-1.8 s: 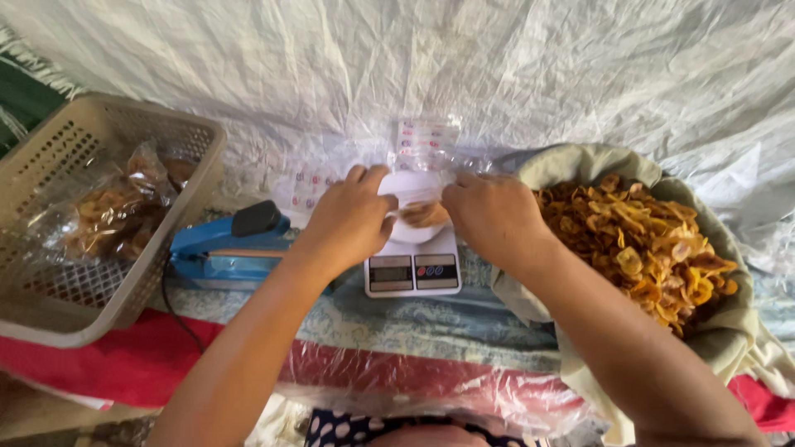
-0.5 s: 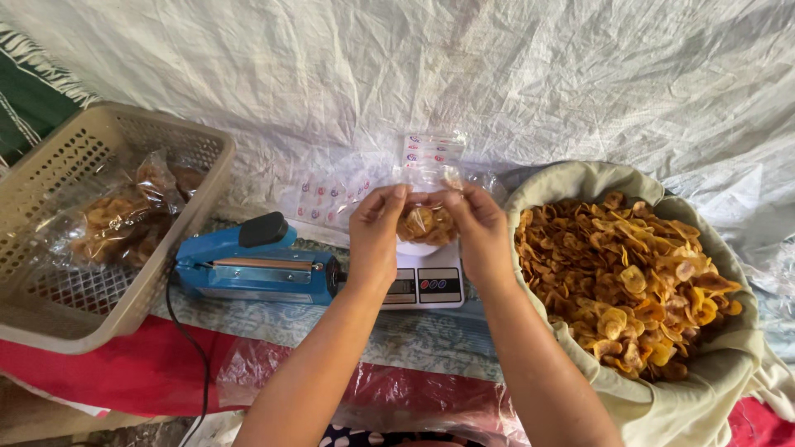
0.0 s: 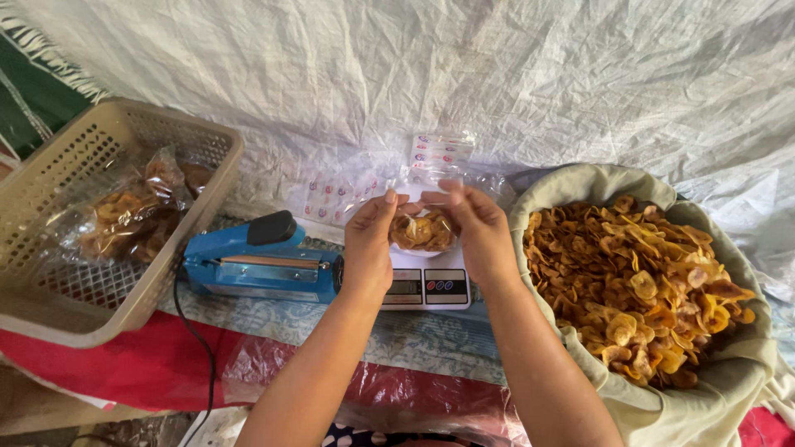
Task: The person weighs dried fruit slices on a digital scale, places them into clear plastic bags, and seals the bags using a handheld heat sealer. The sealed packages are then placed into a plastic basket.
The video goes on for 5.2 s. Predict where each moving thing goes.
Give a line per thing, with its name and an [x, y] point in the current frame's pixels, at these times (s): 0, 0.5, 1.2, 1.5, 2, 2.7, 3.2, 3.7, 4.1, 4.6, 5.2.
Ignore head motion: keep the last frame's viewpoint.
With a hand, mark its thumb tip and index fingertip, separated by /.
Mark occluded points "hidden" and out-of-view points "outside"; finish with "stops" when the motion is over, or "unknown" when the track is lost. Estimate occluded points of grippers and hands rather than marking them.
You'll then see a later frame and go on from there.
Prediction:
clear plastic bag of dried fruit slices: [422, 228] [410, 233] [410, 232] [365, 204] [288, 265] [259, 262] [252, 262] [249, 262] [248, 261] [248, 242] [253, 235]
left hand: [390, 196]/[405, 200] [384, 196]/[389, 200] [373, 203]/[377, 204] [332, 264]/[327, 245] [263, 292]/[248, 273] [269, 280]/[244, 269] [271, 281]/[216, 266] [271, 280]/[213, 269] [274, 280]/[213, 264] stops
right hand: [454, 198]/[440, 195] [439, 200]/[426, 198] [426, 198]/[414, 194] [358, 197]/[350, 185] [289, 280]/[263, 276] [265, 262]/[228, 252] [260, 272]/[223, 258] [255, 274]/[225, 252] [276, 254]/[252, 231] [272, 259]/[252, 236] [294, 267]/[273, 250]

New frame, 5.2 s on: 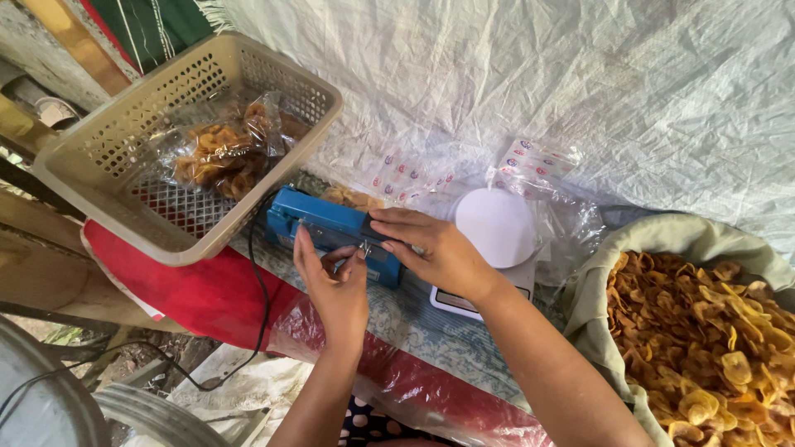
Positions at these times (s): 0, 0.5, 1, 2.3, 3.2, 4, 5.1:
left hand: [360, 257]/[304, 224] [348, 248]/[331, 234] [351, 247]/[329, 232] [352, 245]/[328, 226] [361, 246]/[326, 230] [359, 248]/[322, 225] [343, 244]/[350, 254]
right hand: [390, 249]/[375, 227] [387, 247]/[375, 225] [386, 249]/[373, 226] [370, 225]/[350, 204] [375, 235]/[357, 213] [380, 244]/[364, 221] [381, 251]/[369, 229]

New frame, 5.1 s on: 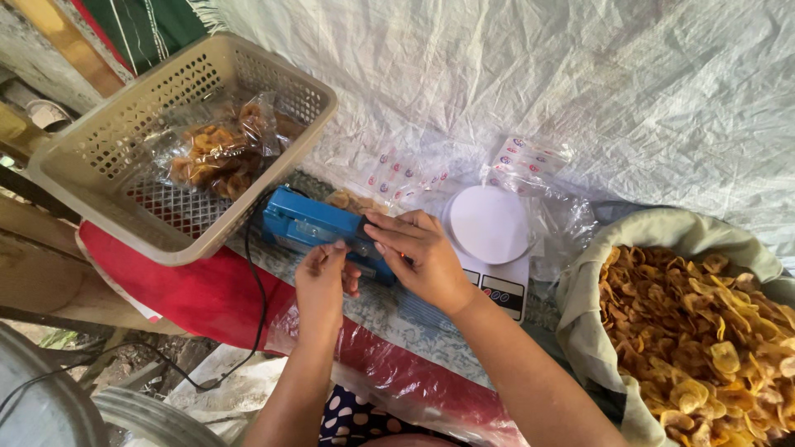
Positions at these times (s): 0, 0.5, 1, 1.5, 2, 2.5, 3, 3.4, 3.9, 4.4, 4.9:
clear plastic bag of dried fruit slices: [350, 205] [353, 206] [354, 206] [348, 205] [425, 245] [493, 251] [490, 261] [490, 260] [221, 77] [217, 144] [217, 144]
small clear plastic bag: hidden hidden hidden hidden hidden hidden hidden hidden [567, 210] [572, 202] [636, 243]
left hand: [340, 243]/[347, 253] [343, 242]/[353, 252] [347, 243]/[352, 255] [348, 246]/[355, 250] [426, 227]/[429, 235] [495, 234]/[494, 212] [491, 246]/[498, 231] [502, 236]/[507, 224] [179, 38]/[175, 65] [286, 122]/[288, 85] [595, 258]/[601, 245]
right hand: [378, 249]/[367, 227] [380, 251]/[367, 228] [381, 251]/[368, 228] [385, 246]/[368, 226] [446, 257]/[443, 197] [505, 248]/[489, 227] [502, 254]/[485, 237] [497, 261]/[480, 241] [551, 218]/[579, 193] [569, 186]/[570, 188] [676, 218]/[681, 221]

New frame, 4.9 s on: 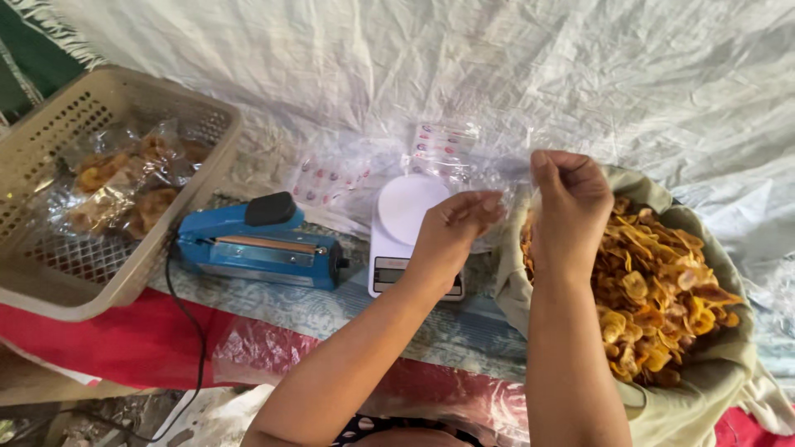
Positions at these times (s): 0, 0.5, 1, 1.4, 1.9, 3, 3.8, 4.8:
small clear plastic bag: [519, 186] [490, 242] [524, 253] [545, 252] [560, 253] [594, 230] [525, 237] [528, 218]
yellow dried fruit slice: hidden hidden [643, 277] [661, 271] [620, 246] [611, 228] [538, 223] hidden
left hand: [491, 209]/[498, 196] [491, 245]/[477, 242] [520, 246]/[519, 238] [543, 243]/[536, 233] [550, 251]/[559, 245] [588, 246]/[598, 233] [527, 244]/[535, 218] [525, 227]/[527, 198]
right hand: [540, 157]/[545, 159] [493, 233]/[501, 225] [607, 270]/[615, 255] [665, 267]/[671, 260] [641, 243]/[633, 228] [620, 236]/[610, 211] [552, 227]/[540, 216] [577, 203]/[571, 193]

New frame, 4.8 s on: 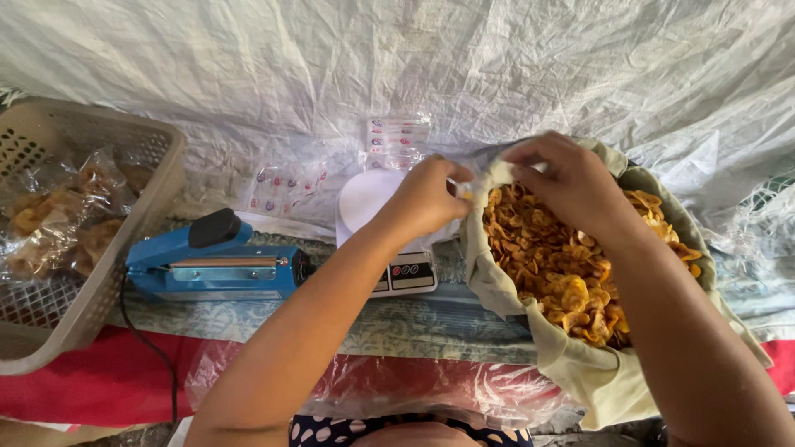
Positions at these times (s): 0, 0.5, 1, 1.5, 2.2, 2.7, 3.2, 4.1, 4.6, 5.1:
small clear plastic bag: [472, 199] [464, 204] [468, 218] [466, 210] [464, 216] [466, 215] [464, 215] [458, 215] stops
left hand: [469, 208]/[469, 179] [464, 214]/[465, 189] [476, 230]/[476, 200] [472, 220]/[474, 191] [466, 229]/[473, 202] [468, 235]/[473, 201] [464, 227]/[476, 200] [458, 228]/[466, 200] [456, 227]/[463, 199] [463, 229]/[464, 199]
right hand: [514, 178]/[508, 169] [576, 208]/[570, 193] [496, 215]/[478, 205] [530, 281]/[523, 265] [531, 275]/[532, 267] [500, 217]/[487, 203] [576, 234]/[589, 222] [574, 225]/[578, 215] [581, 196]/[575, 184] [486, 215]/[465, 203]

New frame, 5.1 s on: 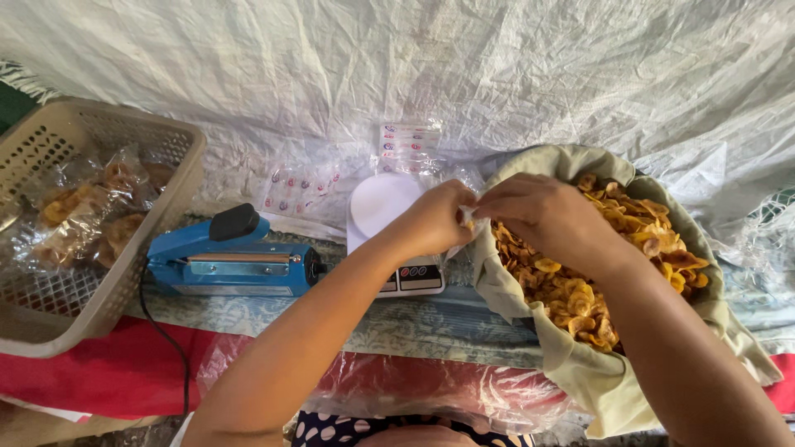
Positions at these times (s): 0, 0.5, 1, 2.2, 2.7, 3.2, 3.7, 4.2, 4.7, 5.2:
small clear plastic bag: [466, 223] [457, 218] [463, 222] [440, 213] [436, 221] [438, 212] [439, 210] [444, 214] [446, 216] [451, 217]
small dried fruit slice: hidden [464, 272] [464, 272] [450, 268] [438, 207] hidden hidden hidden hidden hidden
large yellow dried fruit slice: [547, 264] [550, 264] [504, 223] [438, 226] [433, 231] hidden hidden hidden hidden hidden
left hand: [471, 234]/[472, 205] [458, 228]/[469, 203] [465, 242]/[470, 213] [436, 210]/[451, 191] [439, 216]/[450, 198] [433, 215]/[449, 188] [432, 218]/[446, 191] [439, 221]/[455, 197] [443, 224]/[457, 196] [445, 223]/[460, 201]
right hand: [494, 221]/[474, 209] [563, 274]/[538, 256] [519, 224]/[511, 207] [456, 291]/[455, 275] [458, 215]/[441, 209] [512, 225]/[503, 212] [534, 219]/[527, 213] [534, 212]/[523, 206] [504, 207]/[506, 193] [526, 203]/[521, 201]

